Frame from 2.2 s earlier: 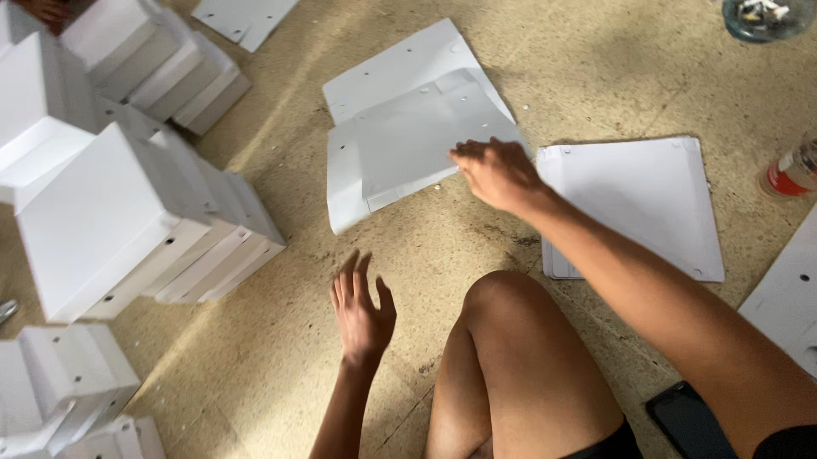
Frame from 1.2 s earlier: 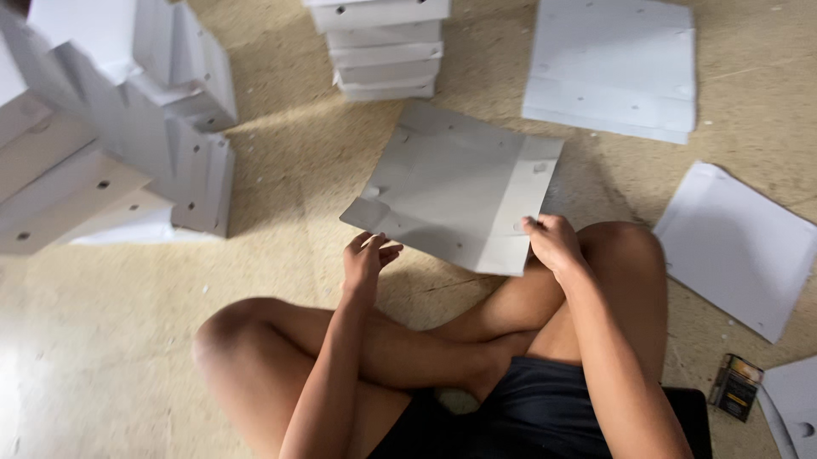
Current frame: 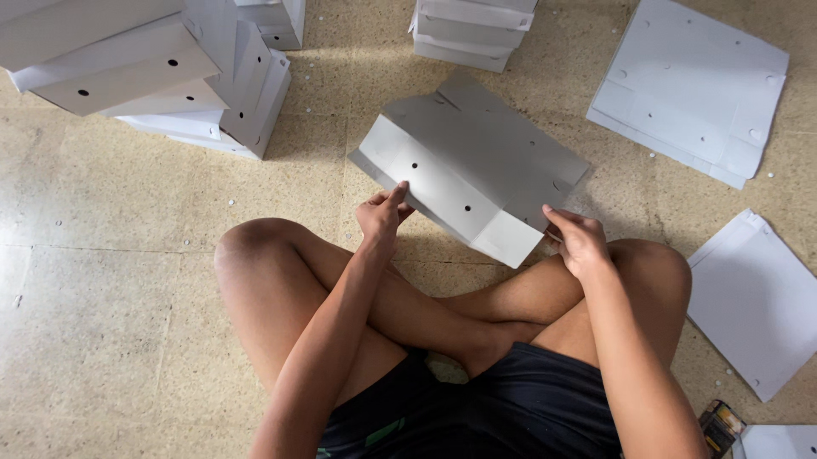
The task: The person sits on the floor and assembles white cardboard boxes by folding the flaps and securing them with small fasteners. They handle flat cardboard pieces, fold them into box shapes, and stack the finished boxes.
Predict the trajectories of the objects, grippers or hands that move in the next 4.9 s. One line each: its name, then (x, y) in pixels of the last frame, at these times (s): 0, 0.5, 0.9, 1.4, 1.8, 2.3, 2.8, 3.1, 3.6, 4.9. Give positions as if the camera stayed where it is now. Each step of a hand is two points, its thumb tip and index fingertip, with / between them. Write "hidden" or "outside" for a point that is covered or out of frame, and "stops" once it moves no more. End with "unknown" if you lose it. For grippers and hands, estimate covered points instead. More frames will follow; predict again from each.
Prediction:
white and grey cardboard box blank (box base): (470, 172) (463, 178) (466, 192) (429, 206) (450, 196) (435, 174) (456, 162) (465, 166) (461, 163) (452, 168)
flat white and grey cardboard box blank: (479, 163) (470, 165) (451, 184) (433, 177) (646, 117) outside (745, 99) (717, 111) stops
left hand: (402, 182)/(403, 194) (401, 176)/(401, 190) (407, 175)/(406, 188) (383, 188)/(382, 195) (360, 198)/(364, 200) (363, 198)/(363, 210) (392, 202)/(386, 202) (405, 207)/(381, 199) (406, 213)/(361, 194) (455, 219)/(453, 233)
right hand: (541, 203)/(564, 212) (517, 214)/(557, 187) (415, 218)/(443, 176) (482, 174)/(486, 188) unknown

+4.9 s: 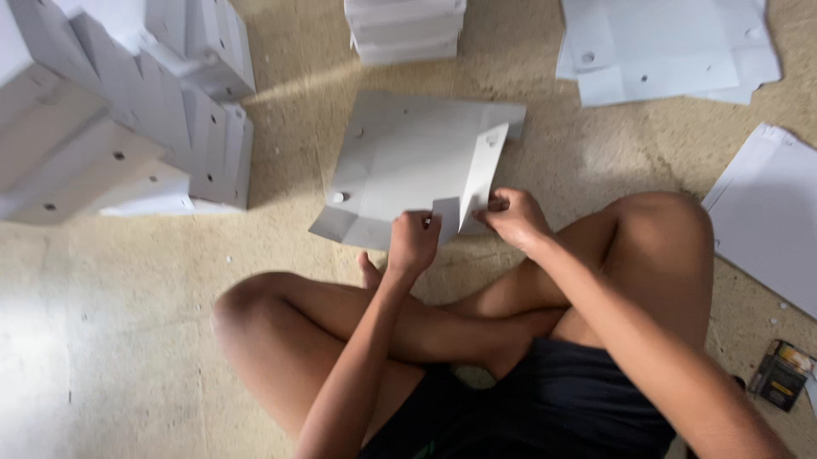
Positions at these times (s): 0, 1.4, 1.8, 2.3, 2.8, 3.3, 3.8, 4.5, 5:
white and grey cardboard box blank (box base): (415, 166) (401, 163) (420, 178) (452, 192) (445, 195) (427, 200) (396, 197) stops
left hand: (433, 215)/(435, 230) (454, 219)/(459, 211) (462, 245)/(468, 234) (502, 129)/(485, 153) (524, 127)/(504, 129) (418, 136)/(422, 142) (465, 199)/(464, 183) (467, 185)/(472, 182) (472, 190)/(471, 183)
right hand: (473, 214)/(479, 204) (459, 221)/(454, 220) (465, 194)/(485, 187) (495, 188)/(493, 182) (493, 196)/(495, 161) (486, 181)/(475, 179) (478, 181)/(479, 181) (480, 190)/(483, 189) (478, 190)/(484, 186)

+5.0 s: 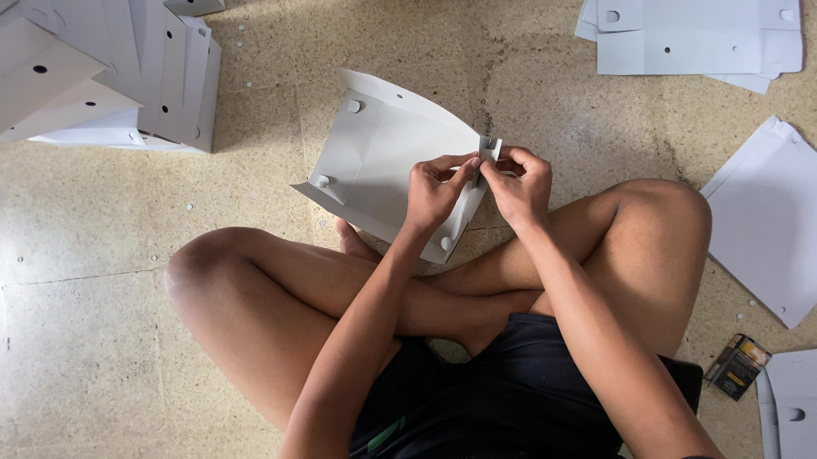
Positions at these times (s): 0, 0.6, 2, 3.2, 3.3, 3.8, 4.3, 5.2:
white and grey cardboard box blank (box base): (389, 162) (389, 166) (387, 161) (415, 128) (407, 129) (415, 125) (413, 125) (408, 113)
left hand: (476, 161)/(475, 154) (469, 160)/(472, 155) (473, 158)/(480, 149) (461, 212)/(448, 177) (480, 207)/(471, 168) (472, 203)/(462, 200) (469, 183)/(459, 190) (466, 189)/(463, 180)
right hand: (481, 161)/(489, 157) (478, 163)/(483, 164) (478, 162)/(482, 164) (496, 169)/(507, 164) (484, 165)/(486, 168) (490, 176)/(493, 172) (496, 176)/(492, 180) (465, 181)/(471, 170)

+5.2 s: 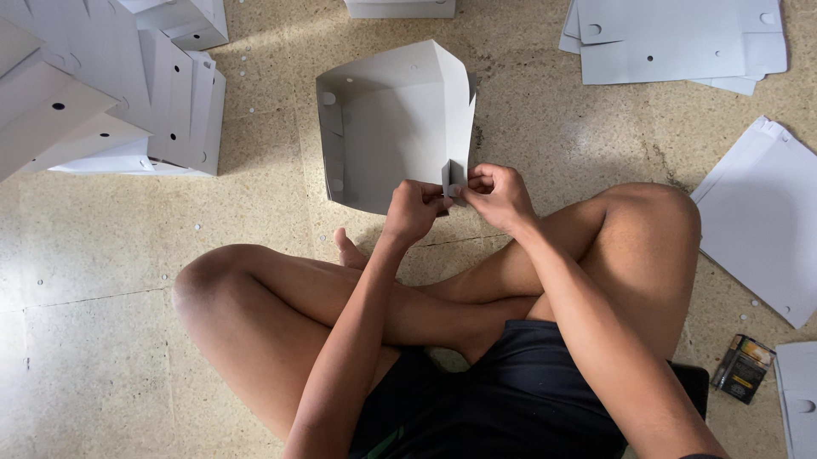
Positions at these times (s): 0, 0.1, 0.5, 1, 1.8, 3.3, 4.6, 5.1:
white and grey cardboard box blank (box base): (396, 130) (394, 128) (389, 138) (388, 144) (388, 146) (388, 160) (412, 196) (414, 199)
left hand: (455, 200)/(452, 191) (452, 193)/(450, 189) (446, 198)/(452, 193) (452, 197)/(459, 197) (451, 187)/(455, 194) (456, 210)/(459, 202) (463, 170)/(463, 157) (459, 165)/(462, 158)
right hand: (453, 191)/(459, 181) (451, 191)/(458, 181) (453, 193)/(455, 183) (461, 184)/(463, 171) (460, 187)/(467, 166) (460, 179)/(462, 187) (474, 159)/(475, 164) (466, 164)/(473, 170)

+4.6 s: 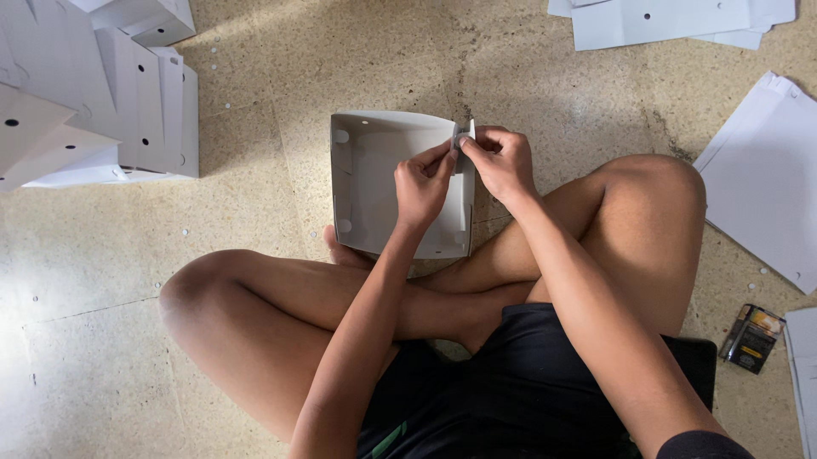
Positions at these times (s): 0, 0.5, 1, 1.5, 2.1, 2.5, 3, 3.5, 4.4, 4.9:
white and grey cardboard box blank (box base): (400, 185) (402, 189) (395, 184) (393, 162) (378, 137) (401, 162) (408, 154) (400, 138) (371, 113) (377, 105)
left hand: (451, 153)/(450, 140) (447, 148)/(450, 141) (458, 146)/(456, 125) (470, 175)/(469, 170) (360, 210)/(372, 210) (387, 218)/(393, 193) (359, 100)/(367, 96) (368, 200)/(312, 115) (345, 187)/(366, 184) unknown
right hand: (463, 141)/(464, 146) (454, 147)/(462, 153) (451, 148)/(450, 138) (470, 138)/(479, 136) (448, 191)/(444, 187) (444, 183)/(447, 168) (452, 92)/(451, 96) (439, 207)/(484, 80) (484, 154)/(533, 79) (745, 223)/(806, 175)

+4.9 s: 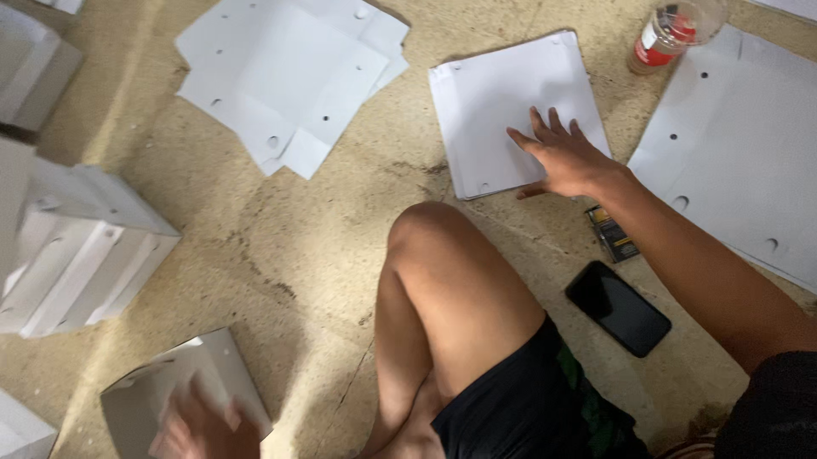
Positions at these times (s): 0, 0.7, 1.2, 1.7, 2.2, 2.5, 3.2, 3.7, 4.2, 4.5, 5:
white and grey cardboard box blank (box base): (210, 372) (202, 365) (202, 365) (202, 365) (186, 442) outside stops
small white and grey cardboard lid blank: (517, 115) (512, 112) (531, 108) (534, 88) outside (339, 201) (275, 309) (264, 313) (250, 323) (246, 324) (230, 332)
right hand: (509, 198)/(507, 134) (536, 182)/(521, 146) (554, 159)/(539, 151) (567, 106)/(559, 104) outside (353, 217)/(351, 216) (311, 341)/(319, 305) (318, 353)/(320, 344) (313, 351)/(310, 332) (311, 348)/(306, 339) (298, 354)/(295, 343)

